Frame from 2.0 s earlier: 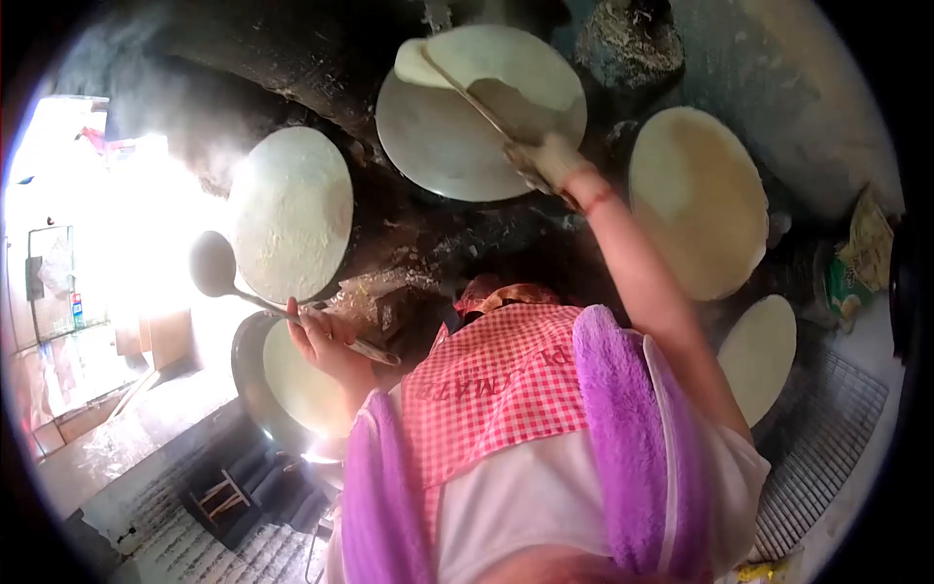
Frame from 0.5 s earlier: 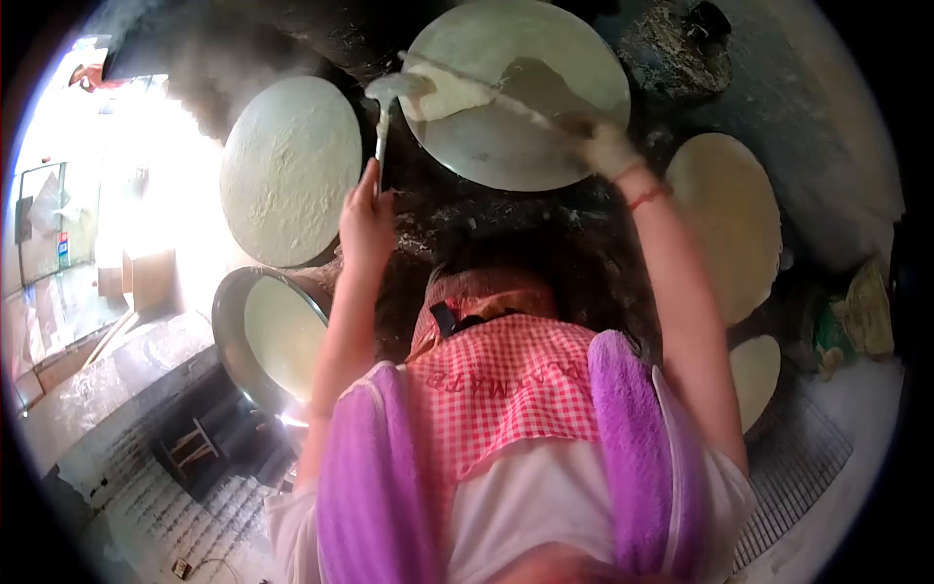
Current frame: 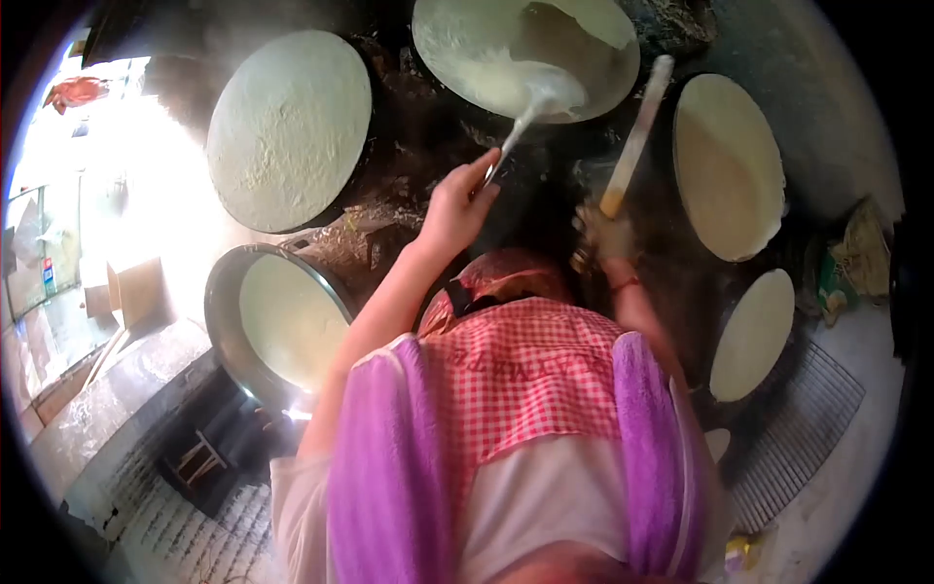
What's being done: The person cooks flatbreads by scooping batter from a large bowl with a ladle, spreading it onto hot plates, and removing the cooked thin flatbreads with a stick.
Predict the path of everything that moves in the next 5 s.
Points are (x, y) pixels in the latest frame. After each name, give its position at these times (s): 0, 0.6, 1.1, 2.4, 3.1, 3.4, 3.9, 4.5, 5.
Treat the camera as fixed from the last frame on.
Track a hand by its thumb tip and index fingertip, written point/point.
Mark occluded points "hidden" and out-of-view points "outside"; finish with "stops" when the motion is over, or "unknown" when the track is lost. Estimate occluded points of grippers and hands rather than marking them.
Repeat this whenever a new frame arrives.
metal ladle: (517, 131) (253, 270) (273, 276) (378, 159) (506, 122) (397, 128) (440, 99) (555, 157) (562, 192)
long flat wooden spreading stick: (632, 149) (546, 136) (609, 142) (584, 71) (550, 125) (512, 128) (623, 184) (810, 215) (819, 200)
thin round flatbread: (728, 166) (728, 166) (728, 166) (728, 166) (728, 166) (728, 166) (728, 166) (728, 166) (748, 175)
left hand: (485, 195)/(485, 155) (278, 286)/(281, 262) (308, 295)/(311, 266) (389, 196)/(392, 172) (494, 129)/(519, 116) (372, 161)/(419, 138) (362, 134)/(423, 124) (514, 200)/(547, 178) (519, 243)/(556, 218)
right hand: (586, 206)/(591, 197) (554, 184)/(543, 196) (619, 192)/(615, 202) (596, 114)/(594, 97) (577, 177)/(565, 165) (546, 175)/(546, 146) (617, 266)/(619, 244) (788, 213)/(788, 206) (807, 198)/(808, 199)

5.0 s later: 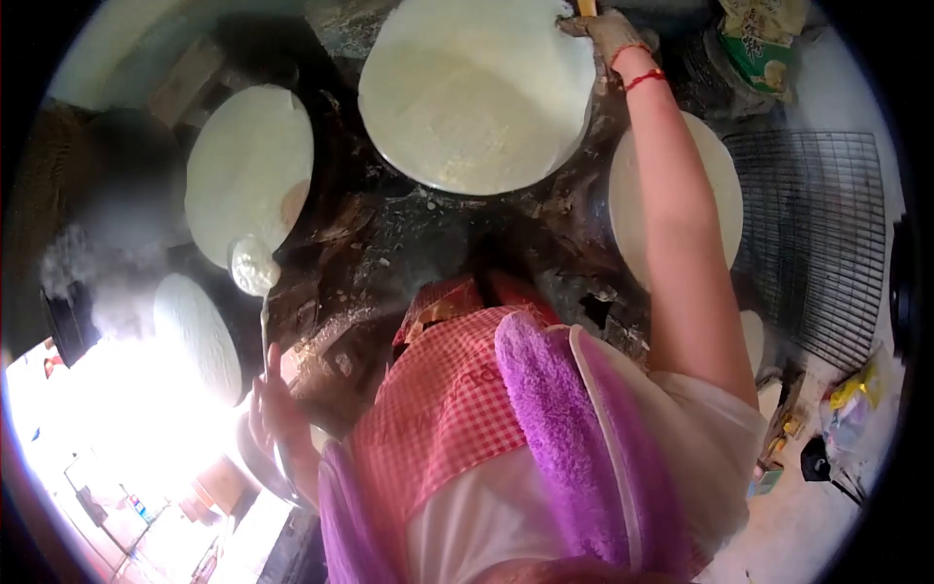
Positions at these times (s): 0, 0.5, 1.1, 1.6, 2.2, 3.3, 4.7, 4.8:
metal ladle: (264, 328) (318, 378) (580, 425) (660, 437) (587, 403) (375, 71) hidden hidden
long flat wooden spreading stick: (587, 7) (836, 242) (776, 362) (754, 391) (719, 387) (539, 90) (533, 83) (546, 91)
thin round flatbread: (476, 88) (622, 225) (766, 466) (754, 430) (751, 416) stops
left hand: (254, 384)/(271, 348) (305, 404)/(329, 390) (547, 448)/(573, 440) (632, 462)/(650, 451) (551, 425)/(601, 399) (396, 98)/(398, 87) (547, 556)/(612, 568) (536, 539)/(607, 552)
right hand: (565, 25)/(580, 21) (765, 248)/(766, 219) (812, 484)/(811, 481) (732, 441)/(739, 432) (700, 421)/(711, 399) (528, 162)/(541, 148) (532, 132)/(535, 121) (541, 125)/(535, 124)

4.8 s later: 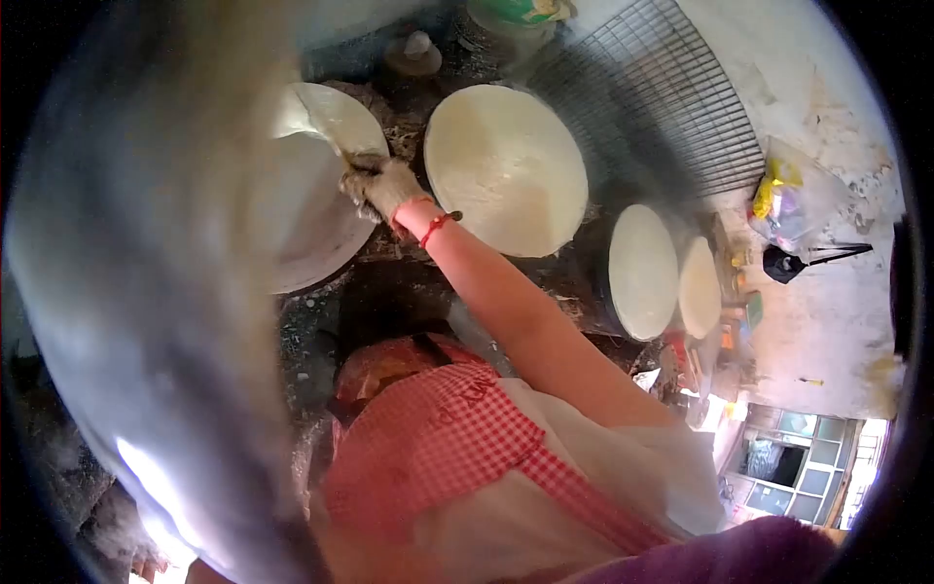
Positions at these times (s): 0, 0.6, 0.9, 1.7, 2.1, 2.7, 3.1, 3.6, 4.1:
metal ladle: hidden (190, 427) (192, 457) (153, 446) (149, 463) (148, 360) (199, 310) (286, 338) (193, 488)
long flat wooden spreading stick: (333, 139) (297, 146) (297, 186) (319, 162) (314, 159) (252, 215) (257, 229) (399, 262) (298, 317)
left hand: (510, 501)/(584, 469) (227, 462)/(225, 452) (220, 517)/(233, 522) (184, 467)/(187, 460) (175, 479)/(161, 457) (176, 390)/(171, 374) (232, 363)/(206, 340) (300, 398)/(279, 369) (219, 494)/(215, 477)
right hand: (341, 170)/(338, 173) (324, 186)/(322, 174) (331, 214)/(327, 205) (317, 193)/(314, 175) (338, 177)/(321, 161) (320, 221)/(302, 210) (320, 242)/(307, 225) (402, 338)/(401, 331) (342, 362)/(341, 368)

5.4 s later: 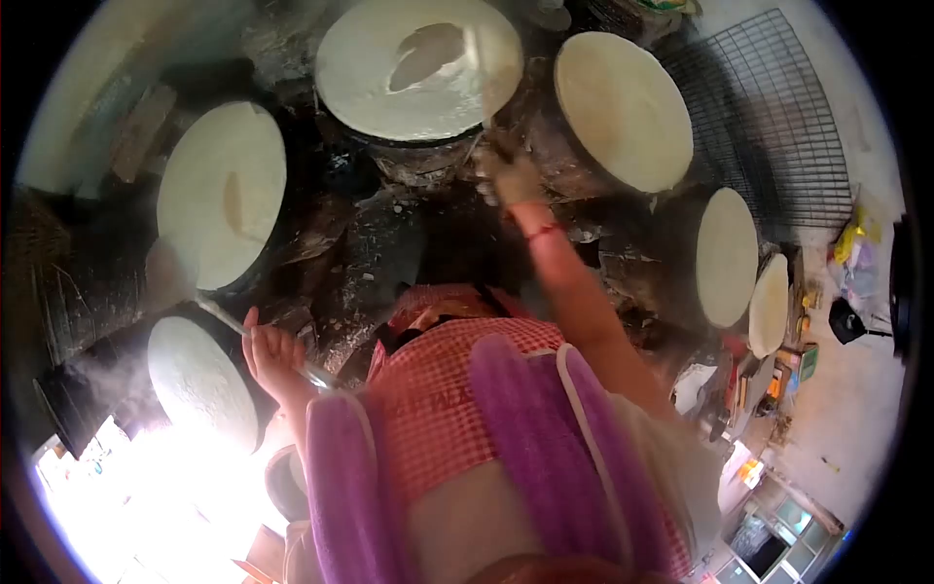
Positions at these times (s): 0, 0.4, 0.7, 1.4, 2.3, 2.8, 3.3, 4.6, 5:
metal ladle: (223, 315) (211, 305) (228, 298) (376, 159) (324, 143) (310, 91) (261, 155) (400, 128) (378, 86)
long flat wooden spreading stick: (483, 95) (453, 91) (474, 84) (493, 121) (510, 114) (407, 59) (471, 69) (533, 50) (527, 36)
left hand: (250, 327)/(253, 308) (238, 317)/(238, 298) (261, 310)/(259, 290) (391, 177)/(401, 163) (310, 159)/(347, 135) (327, 95)/(332, 98) (263, 179)/(286, 153) (384, 170)/(420, 145) (358, 115)/(392, 98)
right hand: (489, 143)/(489, 133) (460, 130)/(461, 115) (491, 122)/(492, 113) (546, 162)/(533, 147) (497, 164)/(493, 153) (453, 100)/(445, 80) (484, 111)/(478, 91) (568, 101)/(578, 81) (545, 81)/(565, 69)

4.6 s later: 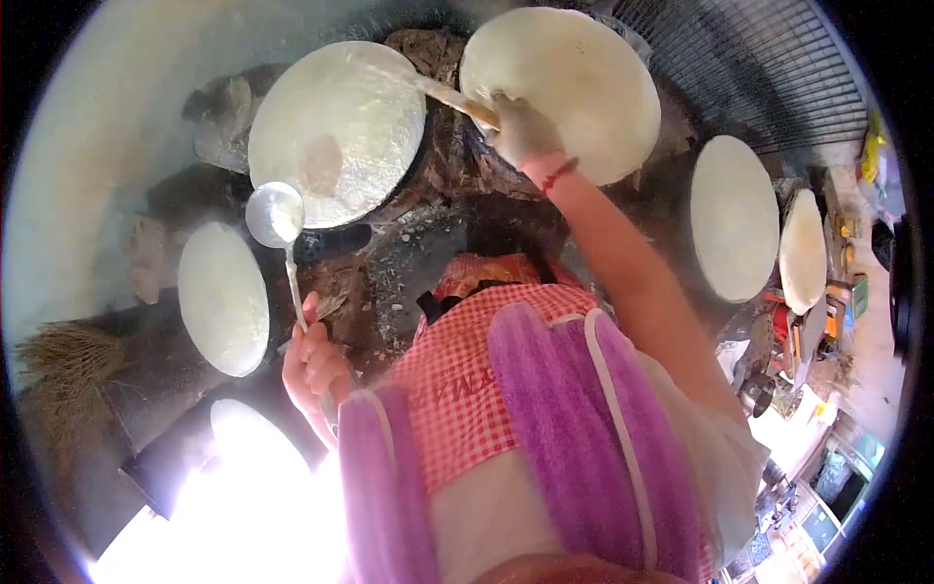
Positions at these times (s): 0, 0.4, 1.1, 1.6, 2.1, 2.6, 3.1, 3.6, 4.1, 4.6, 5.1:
metal ladle: (293, 285) (270, 241) (293, 240) (515, 243) (657, 300) (572, 404) (342, 503) (370, 554) (406, 555) (406, 513) outside
long flat wooden spreading stick: (433, 89) (424, 74) hidden hidden (823, 332) (801, 302) (755, 252) (333, 459) (368, 537) (380, 521) (376, 573)
thin round flatbread: (563, 95) (563, 95) (688, 96) (834, 261) (816, 275) stops
left hand: (294, 328)/(314, 294) (264, 276)/(283, 248) (285, 279)/(311, 255) (477, 301)/(519, 264) (643, 368)/(658, 312) (545, 453)/(576, 416) (355, 512)/(360, 500) (378, 556)/(367, 551) (418, 558)/(417, 550) (411, 514)/(420, 510) outside
right hand: (493, 132)/(500, 101) (460, 120)/(481, 93) (777, 78)/(781, 90) (868, 303)/(865, 295) (803, 305)/(799, 309) (755, 305)/(756, 294) (717, 267)/(723, 256) (398, 470)/(373, 453) (381, 543)/(377, 530) (397, 530)/(391, 517) (399, 561)/(385, 563)

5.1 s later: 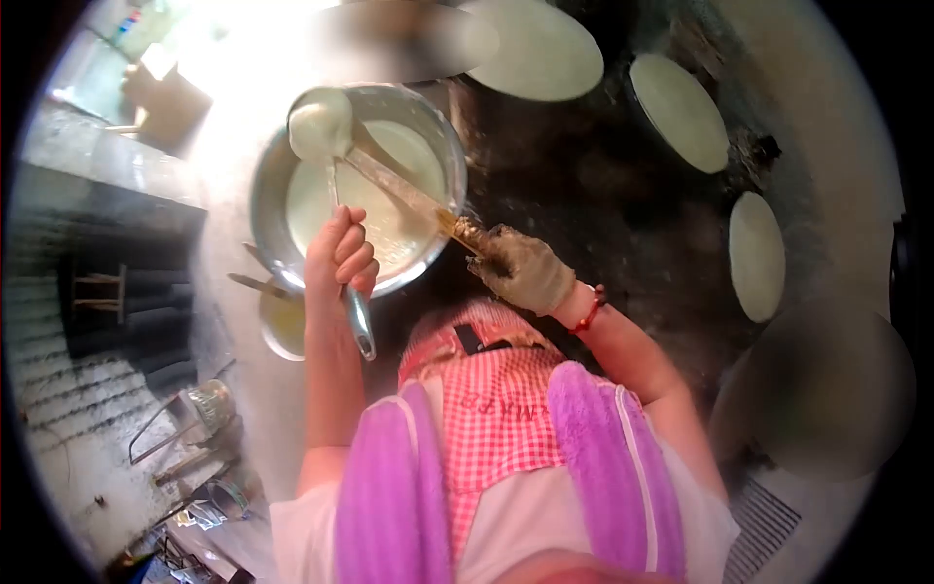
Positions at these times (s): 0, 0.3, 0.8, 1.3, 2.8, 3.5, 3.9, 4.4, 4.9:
metal ladle: (333, 190) (197, 147) (250, 208) (449, 227) (763, 430) (735, 431) (767, 387) (785, 317) (790, 269)
long flat wooden spreading stick: (410, 196) (356, 117) (459, 222) (643, 310) (705, 477) (695, 449) (714, 436) (730, 421) (726, 435)
left hand: (337, 210)/(358, 212) (211, 189)/(248, 160) (256, 241)/(285, 229) (431, 233)/(440, 252) (774, 420)/(756, 433) (739, 435)/(731, 432) (760, 384)/(754, 389) (783, 320)/(775, 322) (780, 281)/(776, 284)
right hand: (477, 267)/(466, 235) (465, 206)/(411, 165) (518, 282)/(500, 253) (592, 375)/(610, 358) (686, 461)/(680, 464) (672, 440)/(668, 439) (702, 425)/(695, 429) (709, 416)/(701, 423) (717, 426)/(712, 428)

